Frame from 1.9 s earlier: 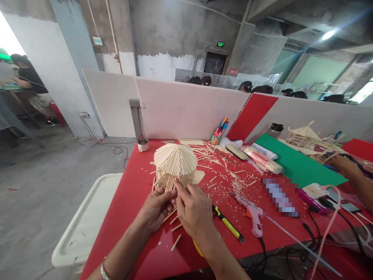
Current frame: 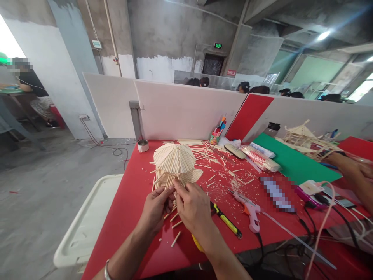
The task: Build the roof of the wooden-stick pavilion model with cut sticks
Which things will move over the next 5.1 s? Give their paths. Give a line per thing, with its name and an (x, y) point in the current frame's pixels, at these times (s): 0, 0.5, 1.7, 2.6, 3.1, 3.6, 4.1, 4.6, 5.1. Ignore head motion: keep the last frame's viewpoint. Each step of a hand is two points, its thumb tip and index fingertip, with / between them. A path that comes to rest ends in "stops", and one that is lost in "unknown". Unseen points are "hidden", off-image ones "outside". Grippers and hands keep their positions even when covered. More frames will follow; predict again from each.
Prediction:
pink hot glue gun: (249, 208) (246, 202) (230, 190) (200, 179) (201, 179) (203, 178) (203, 177) (203, 179) (201, 181)
left hand: (175, 185)/(172, 196) (176, 186)/(174, 190) (177, 186)/(172, 191) (177, 195)/(176, 195) (178, 193)/(176, 193) stops
right hand: (178, 191)/(173, 178) (236, 205)/(238, 196) (221, 202)/(221, 201) (204, 187)/(205, 183) (204, 187)/(205, 184) (205, 185)/(206, 184) (205, 186)/(205, 184) (203, 186)/(205, 183) (202, 189)/(204, 184)

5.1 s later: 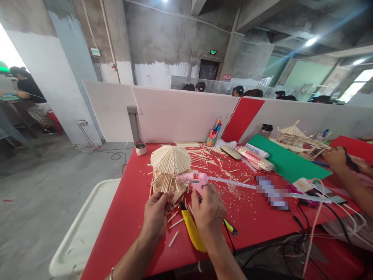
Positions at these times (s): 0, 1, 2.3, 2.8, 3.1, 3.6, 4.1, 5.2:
pink hot glue gun: (196, 180) (195, 182) (196, 182) (223, 185) (229, 209) (225, 215) stops
left hand: (174, 191)/(170, 195) (172, 188)/(169, 191) (168, 186)/(172, 191) (173, 186)/(177, 188) (172, 186)/(176, 189) (174, 186)/(175, 189) (175, 183)/(177, 191) (175, 183)/(176, 192)
right hand: (198, 188)/(200, 184) (197, 190)/(199, 183) (197, 189)/(201, 183) (217, 191)/(226, 191) (227, 214)/(233, 215) (190, 198)/(185, 203) (175, 188)/(175, 201) unknown

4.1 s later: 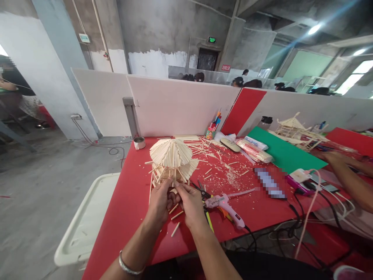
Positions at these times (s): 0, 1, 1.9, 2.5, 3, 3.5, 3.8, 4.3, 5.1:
pink hot glue gun: (224, 206) (224, 206) (224, 206) (224, 206) (224, 206) (224, 206) (224, 206) (224, 206) (225, 197)
left hand: (175, 176)/(177, 184) (175, 176)/(176, 185) (176, 177)/(177, 186) (175, 178)/(175, 185) (175, 179)/(172, 189) (175, 179)/(174, 189) (175, 178)/(173, 190) (167, 207)/(167, 208) (172, 210)/(172, 215)

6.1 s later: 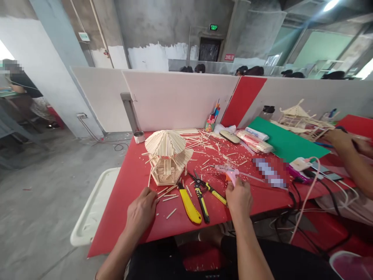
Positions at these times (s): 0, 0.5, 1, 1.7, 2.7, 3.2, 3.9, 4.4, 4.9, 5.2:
yellow and black cutting pliers: (203, 192) (203, 192) (201, 192) (222, 191) (198, 205) (189, 205) (186, 206) stops
thin wooden stick: hidden (161, 197) (158, 209) (154, 212) (154, 192) (160, 174) stops
left hand: (155, 197)/(157, 201) (149, 200)/(151, 205) (145, 202)/(150, 206) (158, 202)/(158, 190) (160, 182)/(159, 180) (162, 175)/(161, 179) (164, 178)/(163, 178) stops
right hand: (232, 182)/(237, 176) (194, 204)/(196, 191) (203, 204)/(209, 188) (232, 190)/(211, 195) (206, 240)/(191, 209) (199, 244)/(184, 226) (196, 244)/(183, 227) (196, 245)/(183, 228) stops

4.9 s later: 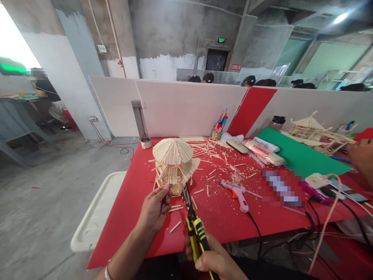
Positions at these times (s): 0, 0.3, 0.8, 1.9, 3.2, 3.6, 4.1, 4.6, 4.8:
yellow and black cutting pliers: (194, 220) (193, 221) (194, 219) (194, 245) (222, 254) (253, 236) (244, 221) (209, 211) (209, 211)
thin wooden stick: (168, 182) (169, 182) (168, 182) (182, 207) (197, 209) (204, 190) (203, 190) (192, 204) (179, 205)
left hand: (172, 186)/(171, 187) (172, 186)/(171, 187) (172, 185)/(172, 186) (177, 217)/(179, 225) (199, 211)/(196, 222) (208, 194)/(210, 177) (201, 190)/(200, 191) (196, 205)/(193, 212) (182, 204)/(179, 212)
right hand: (203, 267)/(189, 245) (203, 269)/(188, 245) (203, 269)/(188, 242) (203, 277)/(198, 218) outside/(202, 251) (261, 279)/(225, 250) (234, 246)/(219, 225) (199, 212)/(195, 184) (198, 195)/(191, 195)

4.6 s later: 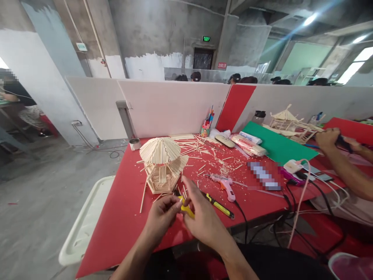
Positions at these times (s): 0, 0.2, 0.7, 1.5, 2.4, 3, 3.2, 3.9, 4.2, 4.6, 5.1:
pink hot glue gun: (225, 184) (225, 184) (225, 184) (225, 184) (224, 184) (218, 174) (206, 174) (179, 173) stops
thin wooden stick: (180, 201) (167, 203) (152, 184) (154, 175) (153, 175) (151, 175) stops
left hand: (184, 201)/(182, 208) (169, 201)/(168, 209) (157, 187)/(157, 190) (160, 179)/(160, 188) (160, 178)/(161, 186) (160, 179)/(159, 185) (160, 179)/(160, 187) (156, 180)/(159, 189) stops
right hand: (187, 208)/(183, 182) (186, 192)/(180, 192) (176, 204)/(172, 199) (179, 213)/(173, 210) (227, 193)/(227, 191) (217, 186)/(217, 186) (198, 187)/(203, 183) (184, 181)/(186, 173) stops

